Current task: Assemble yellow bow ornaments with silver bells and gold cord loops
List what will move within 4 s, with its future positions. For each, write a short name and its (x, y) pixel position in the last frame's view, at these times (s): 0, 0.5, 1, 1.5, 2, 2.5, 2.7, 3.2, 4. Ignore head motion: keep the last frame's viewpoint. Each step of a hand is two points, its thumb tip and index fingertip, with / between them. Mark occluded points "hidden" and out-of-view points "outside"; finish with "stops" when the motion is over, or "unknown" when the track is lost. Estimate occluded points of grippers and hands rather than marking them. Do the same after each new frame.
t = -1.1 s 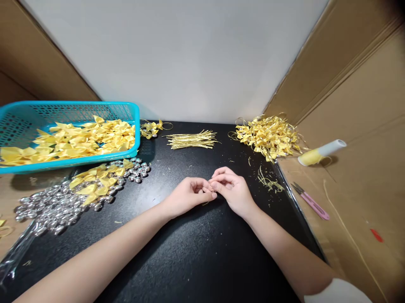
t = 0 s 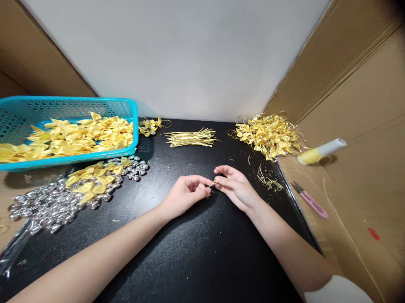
thin gold cord: (213, 184) (213, 186) (210, 182) (211, 183) (211, 181) (207, 177) (207, 178) (208, 180) (207, 183)
left hand: (213, 191)/(215, 187) (214, 186)/(211, 192) (213, 185)/(209, 192) (214, 184)/(209, 192) (213, 183)/(209, 190) (208, 182)/(207, 186) (207, 180)/(207, 184) stops
right hand: (216, 180)/(219, 171) (212, 184)/(214, 174) (212, 183)/(210, 182) (211, 181)/(210, 182) (212, 185)/(210, 180) (211, 186)/(209, 179) (201, 191)/(201, 175) (201, 190)/(200, 195) (200, 192)/(199, 199)

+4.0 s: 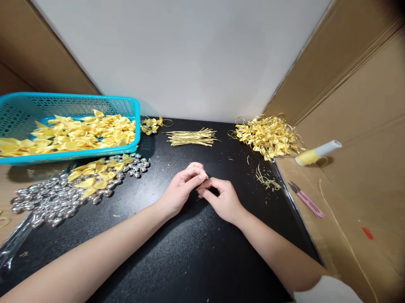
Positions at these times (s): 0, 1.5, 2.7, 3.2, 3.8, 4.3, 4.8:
thin gold cord: (206, 180) (210, 183) (206, 179) (204, 176) (218, 192) (218, 194) (220, 195)
pink thread snips: (306, 199) (306, 199) (306, 199) (306, 199) (303, 195) (303, 195) (237, 198)
left hand: (206, 175)/(205, 182) (213, 180)/(210, 189) (209, 172)/(207, 185) (209, 170)/(206, 176) (221, 189)/(219, 194) (220, 190)/(222, 191) (222, 192)/(219, 188)
right hand: (200, 190)/(198, 196) (198, 189)/(203, 198) (199, 191)/(200, 198) (202, 193)/(203, 195) (294, 194)/(300, 197) (296, 193)/(301, 197) (236, 201)/(235, 200)

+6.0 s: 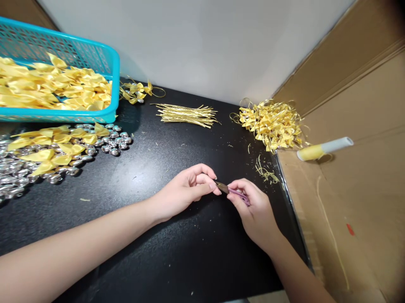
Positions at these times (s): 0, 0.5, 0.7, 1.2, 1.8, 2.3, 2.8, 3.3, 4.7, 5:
thin gold cord: (215, 185) (216, 185) (216, 185) (217, 186) (180, 143) (176, 157) (191, 183) (194, 214) (216, 193) (218, 191)
pink thread snips: (232, 191) (232, 191) (232, 191) (238, 187) (252, 183) (301, 186) (306, 197) stops
left hand: (220, 185)/(215, 181) (220, 185)/(214, 181) (218, 185)/(213, 181) (219, 184)/(213, 181) (177, 132)/(179, 69) (192, 133)/(191, 103) (184, 195)/(180, 184) (183, 233)/(196, 237) (181, 167)/(185, 170) (199, 163)/(199, 165)
right hand: (230, 192)/(228, 192) (230, 192)/(228, 192) (230, 192)/(228, 193) (234, 189)/(233, 188) (256, 174)/(244, 170) (301, 187)/(297, 188) (196, 158)/(177, 169) (209, 143)/(209, 178) (221, 162)/(217, 159) (219, 162)/(217, 160)

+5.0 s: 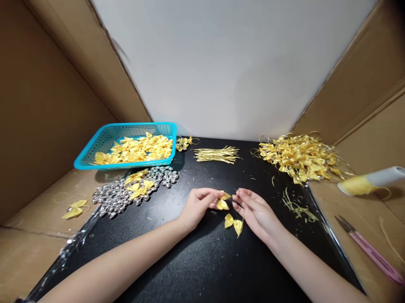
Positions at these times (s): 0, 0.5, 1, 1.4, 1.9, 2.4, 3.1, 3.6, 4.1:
thin gold cord: (242, 220) (243, 216) (241, 205) (234, 202) (231, 204) (231, 204) (230, 203) (230, 204) hidden
left hand: (225, 194)/(225, 196) (223, 199)/(224, 192) (224, 203)/(224, 191) (226, 209)/(225, 191) stops
right hand: (240, 193)/(240, 192) (242, 190)/(243, 190) (238, 191)/(240, 199) (235, 193)/(240, 207) (233, 195)/(239, 209) stops

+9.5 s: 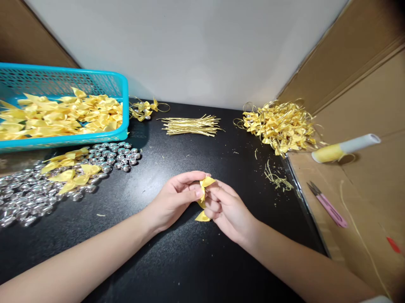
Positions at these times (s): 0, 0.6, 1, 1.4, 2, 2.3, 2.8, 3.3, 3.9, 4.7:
yellow ribbon bow: (204, 186) (204, 186) (204, 186) (204, 186) (205, 188) (204, 187) (204, 187) (205, 188) (205, 191) (189, 170)
left hand: (206, 192)/(206, 179) (206, 192)/(204, 178) (206, 192)/(204, 178) (206, 192)/(204, 178) (207, 194)/(207, 178) (206, 192)/(206, 177) (206, 193)/(206, 178) (208, 194)/(208, 179) (207, 196)/(208, 181) (190, 178)/(190, 160)

